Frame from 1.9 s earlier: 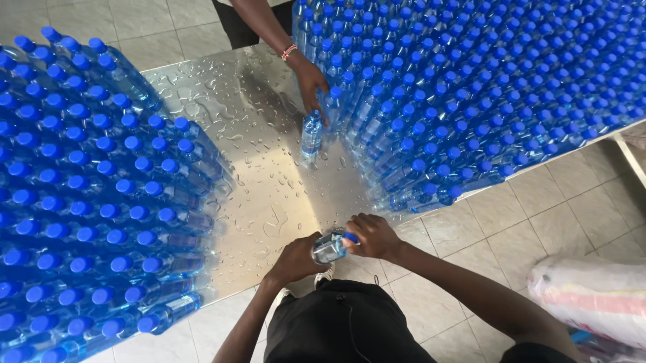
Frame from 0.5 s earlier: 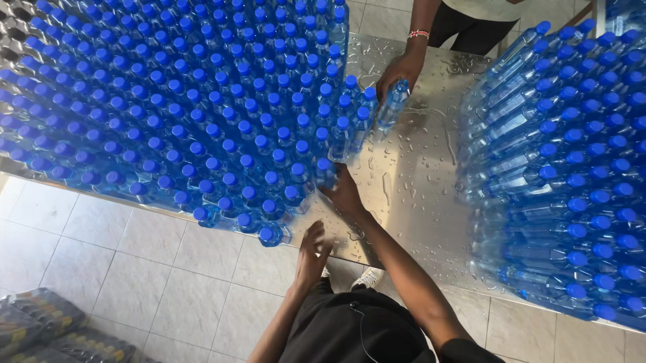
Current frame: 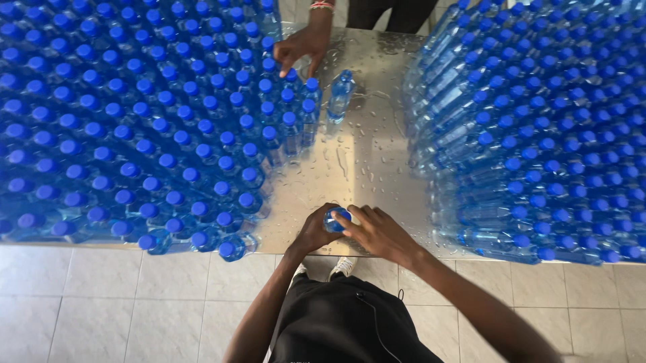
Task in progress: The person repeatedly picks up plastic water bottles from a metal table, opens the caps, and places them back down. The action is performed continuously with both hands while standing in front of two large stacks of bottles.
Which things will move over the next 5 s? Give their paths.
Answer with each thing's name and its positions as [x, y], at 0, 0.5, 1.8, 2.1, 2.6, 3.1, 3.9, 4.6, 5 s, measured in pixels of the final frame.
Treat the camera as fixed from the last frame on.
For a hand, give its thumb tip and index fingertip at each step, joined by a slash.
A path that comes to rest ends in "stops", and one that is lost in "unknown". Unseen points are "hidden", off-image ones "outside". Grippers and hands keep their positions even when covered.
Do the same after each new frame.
water bottle with blue cap: [336, 219] [359, 220] [371, 236] [394, 222] [456, 167] hidden hidden hidden hidden
water bottle with blue cap: [307, 124] [307, 124] [307, 124] [307, 124] [307, 124] [306, 126] [360, 222] [364, 229] [362, 252]
left hand: [347, 237]/[338, 206] [360, 237]/[358, 209] [379, 252]/[383, 227] [404, 233]/[402, 207] [379, 228]/[369, 199] [326, 244]/[315, 219] [361, 242]/[362, 212] [365, 248]/[368, 222] [374, 270]/[380, 237]
right hand: [348, 233]/[340, 217] [374, 219]/[386, 211] [408, 228]/[413, 237] [415, 210]/[425, 212] [451, 161]/[464, 150] [298, 137]/[313, 111] [370, 232]/[375, 202] [393, 207]/[399, 229] [400, 237]/[402, 245]

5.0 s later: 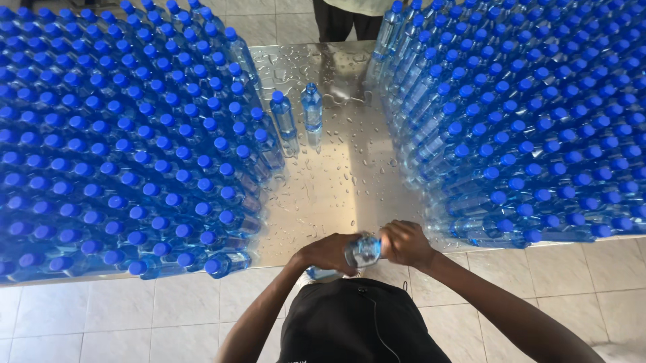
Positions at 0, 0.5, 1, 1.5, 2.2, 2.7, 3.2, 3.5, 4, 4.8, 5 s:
water bottle with blue cap: [348, 256] [360, 247] [391, 229] [429, 180] [433, 182] [433, 182] [433, 182] [433, 182] [433, 182] [433, 182] hidden
water bottle with blue cap: hidden hidden hidden hidden [267, 188] [352, 244] [360, 247] [355, 249] [371, 254] [428, 234] [446, 216]
left hand: [359, 273]/[364, 240] [364, 255]/[373, 232] [400, 243]/[396, 213] [361, 246]/[354, 215] [300, 250]/[279, 228] [359, 262]/[357, 232] [358, 262]/[364, 234] [354, 266]/[363, 237] [367, 273]/[371, 245] [430, 250]/[424, 205] [428, 215]/[420, 179]
right hand: [382, 237]/[387, 244] [393, 234]/[400, 241] [410, 225]/[418, 219] [431, 176]/[444, 164] [262, 197]/[272, 174] [369, 240]/[366, 218] [380, 249]/[385, 235] [378, 247]/[390, 244] [388, 244]/[396, 252] [432, 231]/[440, 222] [442, 216]/[458, 201]

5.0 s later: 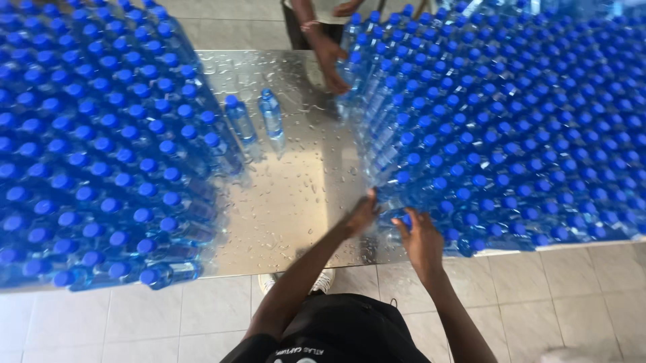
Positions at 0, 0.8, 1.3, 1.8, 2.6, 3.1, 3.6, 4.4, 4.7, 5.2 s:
water bottle with blue cap: hidden hidden [183, 244] [284, 243] [279, 243] [275, 250] [290, 262] [324, 263] [367, 258] [405, 234]
left hand: [379, 222]/[375, 186] [265, 264]/[264, 255] [222, 291]/[212, 278] [299, 255]/[288, 237] [297, 270]/[289, 232] [280, 275]/[279, 240] [291, 288]/[300, 249] [319, 268]/[338, 256] [376, 275]/[380, 243] [324, 267]/[320, 245]
right hand: [390, 223]/[406, 208] [279, 249]/[278, 216] [185, 257]/[195, 226] [283, 233]/[306, 206] [299, 227]/[292, 213] [297, 243]/[309, 231] [317, 268]/[325, 249] [356, 267]/[366, 284] [392, 260]/[396, 253] [401, 242]/[433, 221]

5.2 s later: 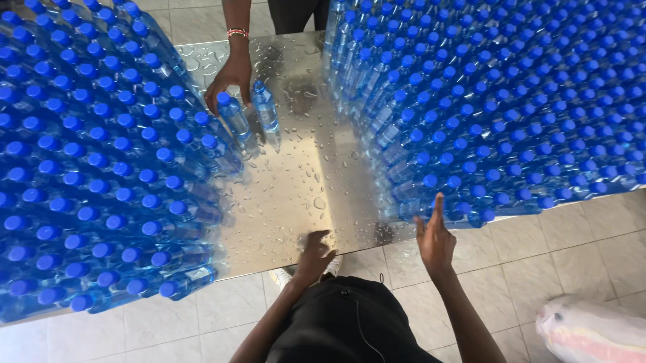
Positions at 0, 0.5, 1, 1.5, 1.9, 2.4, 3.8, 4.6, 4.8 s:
water bottle with blue cap: hidden hidden [216, 281] [283, 241] [298, 243] [298, 251] [326, 198] [362, 108] hidden
left hand: [337, 252]/[331, 230] [238, 294]/[233, 291] [243, 276]/[208, 271] [288, 254]/[279, 227] [305, 258]/[297, 229] [308, 266]/[298, 240] [338, 217]/[323, 188] [265, 257]/[252, 242] [256, 264]/[245, 248]
right hand: [413, 218]/[442, 194] [265, 251]/[260, 232] [210, 301]/[211, 263] [296, 236]/[294, 224] [319, 248]/[316, 223] [313, 235]/[329, 234] [328, 195]/[334, 183] [357, 97]/[382, 85] [306, 149]/[317, 137]

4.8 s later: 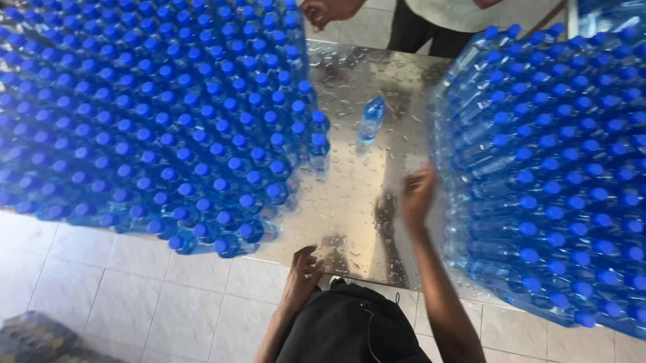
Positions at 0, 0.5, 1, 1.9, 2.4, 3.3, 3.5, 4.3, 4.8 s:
water bottle with blue cap: hidden [293, 206] [342, 239] [364, 261] [356, 269] [389, 285] [382, 258] hidden hidden
left hand: [322, 268]/[316, 248] [304, 265]/[288, 233] [350, 260]/[351, 229] [362, 276]/[374, 250] [357, 289]/[362, 257] [380, 300]/[394, 269] [385, 268]/[398, 249] [328, 269]/[316, 244] [304, 267]/[290, 244]
right hand: [407, 178]/[420, 169] [285, 221]/[301, 200] [351, 254]/[351, 234] [387, 267]/[401, 271] [386, 260]/[393, 265] [414, 281]/[421, 283] [429, 255]/[431, 278] [409, 185]/[418, 175] [285, 202]/[299, 175]

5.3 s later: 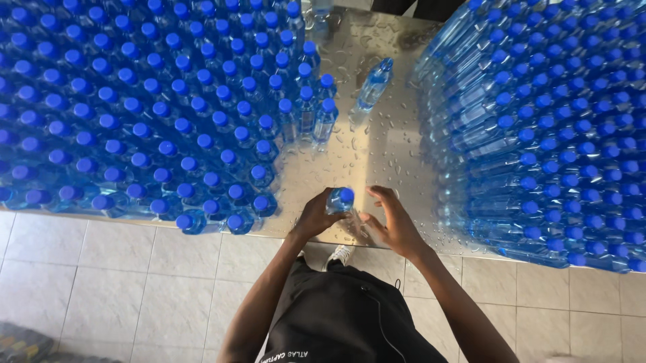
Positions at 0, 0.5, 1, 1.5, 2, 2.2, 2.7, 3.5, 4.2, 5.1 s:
water bottle with blue cap: [339, 201] [348, 200] [352, 207] [359, 214] [362, 231] [369, 250] [390, 255] [453, 176] hidden hidden
water bottle with blue cap: [324, 124] [324, 124] [324, 124] [324, 124] [324, 124] [324, 124] [324, 124] [324, 124] [322, 128] [332, 209]
left hand: [352, 218]/[340, 192] [352, 214]/[336, 205] [364, 231]/[352, 198] [367, 234]/[361, 205] [362, 251]/[361, 222] [391, 278]/[388, 239] [405, 279]/[409, 257] [444, 209]/[438, 160] [318, 235]/[304, 213] [356, 214]/[337, 201]
right hand: [363, 217]/[369, 190] [374, 191]/[372, 173] [371, 209]/[362, 186] [379, 208]/[392, 211] [384, 225]/[395, 233] [396, 251]/[403, 244] [424, 257]/[422, 249] [462, 164]/[468, 155] [310, 139]/[330, 116] [356, 89]/[379, 73]

